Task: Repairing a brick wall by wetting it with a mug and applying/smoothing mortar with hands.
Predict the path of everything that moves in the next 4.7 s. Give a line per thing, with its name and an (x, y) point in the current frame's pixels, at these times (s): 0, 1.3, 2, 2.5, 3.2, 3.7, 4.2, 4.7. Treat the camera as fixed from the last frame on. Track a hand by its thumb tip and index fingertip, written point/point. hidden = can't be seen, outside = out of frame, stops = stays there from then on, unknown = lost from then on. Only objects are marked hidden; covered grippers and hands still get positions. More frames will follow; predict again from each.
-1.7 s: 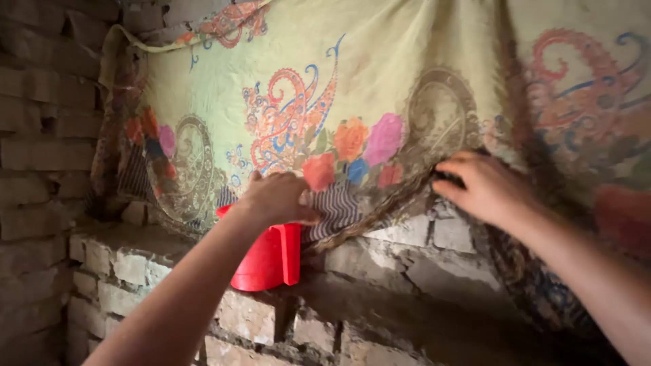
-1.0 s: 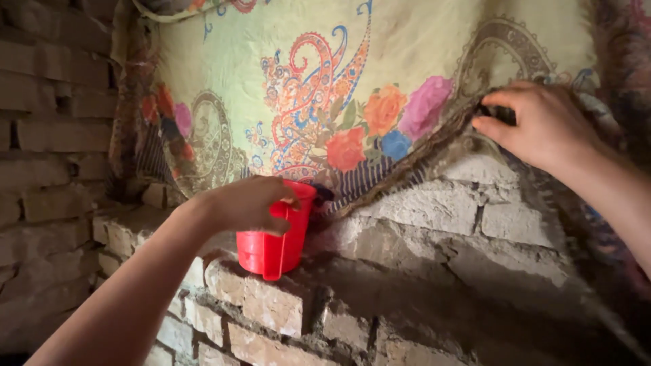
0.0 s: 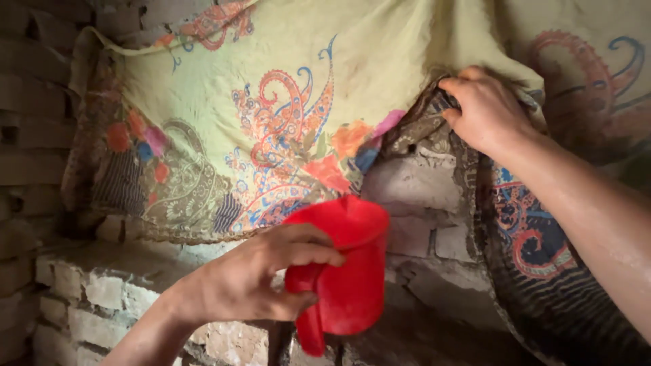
red plastic mug: (344, 266) (383, 257) (370, 208) (370, 208) (370, 208) (370, 208) (386, 289) outside
pale green floral paisley cloth: (392, 97) (418, 84) (442, 31) outside (417, 10) (401, 17) stops
left hand: (303, 303)/(337, 261) (338, 282)/(356, 270) (413, 81)/(428, 11) outside outside (369, 153)/(388, 121) (357, 275)/(344, 230) (314, 357)/(313, 312)
right hand: (445, 113)/(444, 82) (484, 92)/(456, 91) outside outside outside (440, 106)/(437, 81) (429, 297)/(423, 276) (462, 354)/(456, 321)

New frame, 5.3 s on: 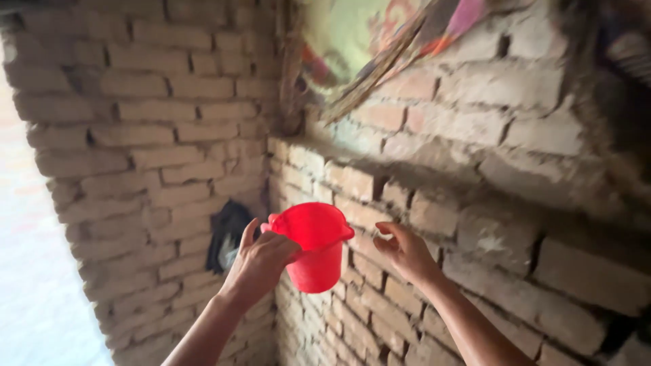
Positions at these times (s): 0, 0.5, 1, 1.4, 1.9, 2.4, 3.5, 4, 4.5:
red plastic mug: (312, 247) (273, 290) (220, 306) (175, 318) outside outside outside outside outside
left hand: (290, 257)/(297, 252) (245, 308)/(258, 301) (189, 328)/(203, 320) (141, 336)/(142, 336) outside outside outside outside outside
right hand: (376, 242)/(379, 227) (314, 272)/(318, 257) (235, 284)/(229, 263) (174, 300)/(159, 283) (59, 355)/(42, 359) outside outside outside outside

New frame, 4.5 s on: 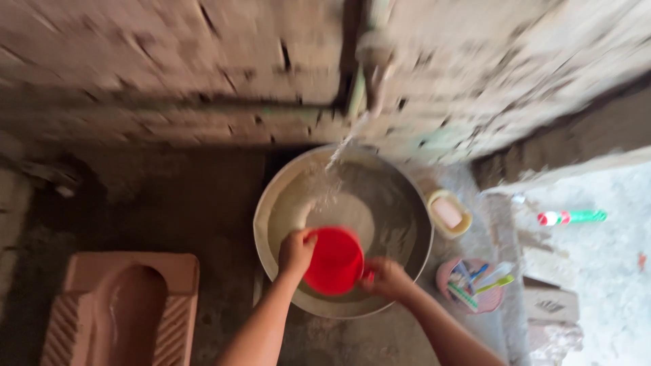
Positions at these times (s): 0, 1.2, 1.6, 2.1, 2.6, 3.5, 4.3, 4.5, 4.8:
red plastic mug: (332, 260) (346, 191) (343, 237) (352, 255) (274, 365) outside hidden hidden hidden
left hand: (316, 235)/(315, 228) (321, 204)/(320, 197) (326, 227)/(318, 223) (321, 242)/(308, 238) (215, 353)/(208, 341) outside unknown
right hand: (359, 283)/(356, 272) (358, 220)/(366, 206) (359, 242)/(363, 251) (385, 253)/(392, 262) (323, 365)/(332, 318) outside unknown

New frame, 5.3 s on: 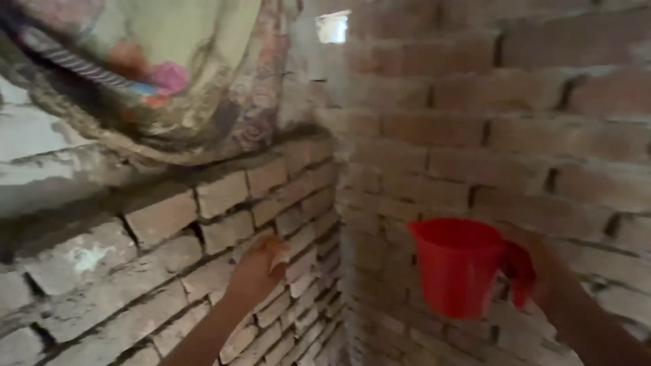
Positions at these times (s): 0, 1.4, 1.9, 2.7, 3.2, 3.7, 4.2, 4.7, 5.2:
red plastic mug: (457, 267) (295, 117) (298, 115) (288, 125) (271, 126) (238, 125) (236, 131) (279, 123) (300, 122)
pale green floral paisley cloth: (153, 76) (153, 76) (153, 76) (110, 77) (101, 79) (87, 54) (102, 70) (111, 77) (112, 80)
left hand: (282, 266)/(287, 252) (250, 162)/(252, 162) (280, 149)/(275, 150) (219, 153)/(208, 166) (188, 137)/(184, 138) (179, 97)/(165, 98) (182, 130)/(192, 129) (215, 145)/(220, 142) (232, 150)/(235, 146)
right hand: (513, 225)/(507, 227) (316, 69)/(318, 77) (314, 61)/(316, 70) (298, 71)/(304, 78) (275, 68)/(281, 78) (238, 62)/(244, 74) (235, 70)/(241, 82) (283, 69)/(286, 80) (303, 70)/(302, 78)

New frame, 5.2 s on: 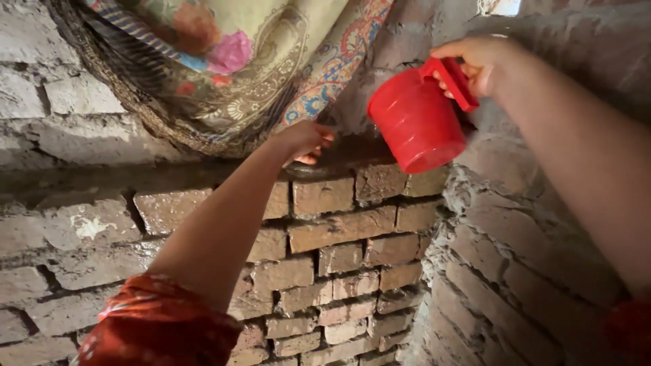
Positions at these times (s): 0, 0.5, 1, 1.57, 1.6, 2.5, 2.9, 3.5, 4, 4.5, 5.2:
red plastic mug: (417, 121) (428, 118) (413, 109) (311, 144) (300, 146) (226, 132) (200, 119) (198, 131) (99, 159) (98, 141) (174, 137)
pale green floral paisley cloth: (214, 61) (214, 61) (214, 61) (244, 17) (244, 18) (200, 17) stops
left hand: (326, 143)/(333, 138) (246, 153)/(240, 161) (257, 147)/(246, 147) (288, 71)/(289, 75) (287, 65)/(291, 71) (227, 177)/(231, 166) (174, 204)/(191, 184) (86, 209)/(85, 203) (112, 209)/(120, 198) outside (58, 200)/(24, 189)
right hand: (435, 54)/(433, 65) (452, 49)/(447, 56) (457, 31)/(447, 51) (334, 59)/(330, 72) (323, 63)/(319, 74) (210, 62)/(216, 73) (180, 47)/(188, 56) (203, 54)/(204, 55) (33, 94)/(48, 100) (56, 78)/(65, 73) (218, 96)/(208, 78)

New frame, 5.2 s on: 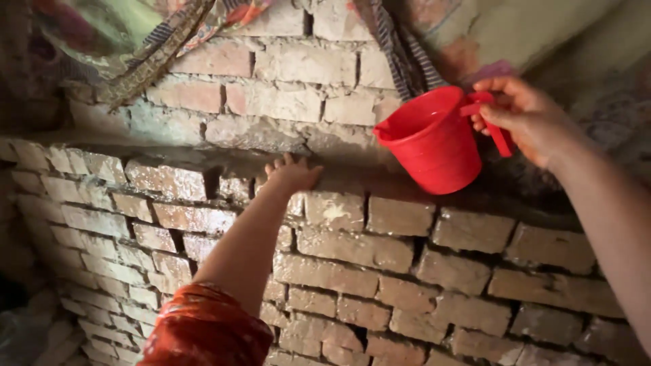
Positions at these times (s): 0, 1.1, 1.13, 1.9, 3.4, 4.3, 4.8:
red plastic mug: (433, 140) (596, 165) (598, 164) stops
left hand: (321, 168)/(303, 156) (462, 182)/(430, 172) (464, 183)/(435, 173) (449, 194)/(448, 188) (418, 176)/(414, 169) (356, 194)/(352, 180) (364, 183)/(363, 172)
right hand: (484, 109)/(478, 91) outside outside (480, 194)/(487, 154) (427, 212)/(432, 174) (362, 219)/(372, 171) (365, 211)/(377, 168)

